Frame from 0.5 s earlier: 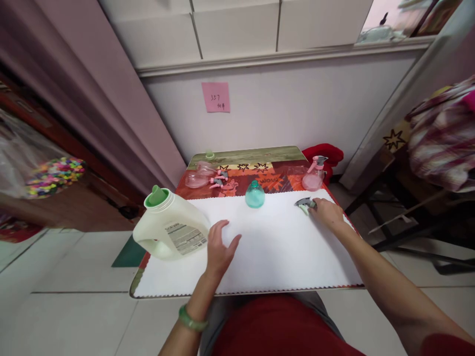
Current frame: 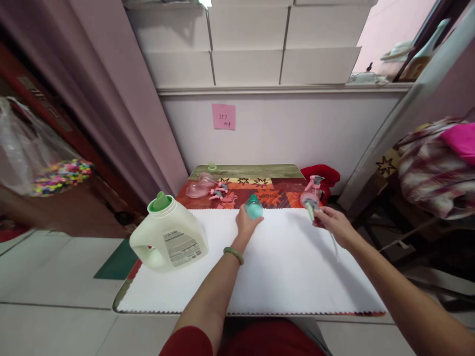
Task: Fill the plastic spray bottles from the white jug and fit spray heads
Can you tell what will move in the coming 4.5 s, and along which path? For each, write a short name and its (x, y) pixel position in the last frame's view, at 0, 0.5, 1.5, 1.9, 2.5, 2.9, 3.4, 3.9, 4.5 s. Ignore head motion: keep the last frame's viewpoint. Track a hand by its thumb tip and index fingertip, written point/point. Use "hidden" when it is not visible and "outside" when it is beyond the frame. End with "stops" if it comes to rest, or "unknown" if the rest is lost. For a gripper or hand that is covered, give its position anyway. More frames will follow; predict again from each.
green translucent spray bottle: (254, 208) (249, 227) (245, 232) stops
grey and pale green spray head: (310, 206) (355, 149) (283, 187) (262, 204) (262, 205) (262, 207) (262, 208) (264, 209) (258, 205)
left hand: (263, 218)/(247, 203) (258, 239)/(241, 223) (229, 230)/(242, 227) (229, 230)/(246, 227) (226, 229)/(250, 233) (226, 230)/(251, 238) (253, 246)/(241, 230) (253, 249)/(245, 230) (243, 239)/(251, 235)
right hand: (313, 210)/(313, 212) (341, 152)/(330, 147) (273, 190)/(271, 183) (253, 207)/(251, 206) (252, 209)/(248, 208) (254, 210)/(249, 209) (256, 211)/(259, 215) (251, 211)/(253, 212) (257, 210)/(251, 212)

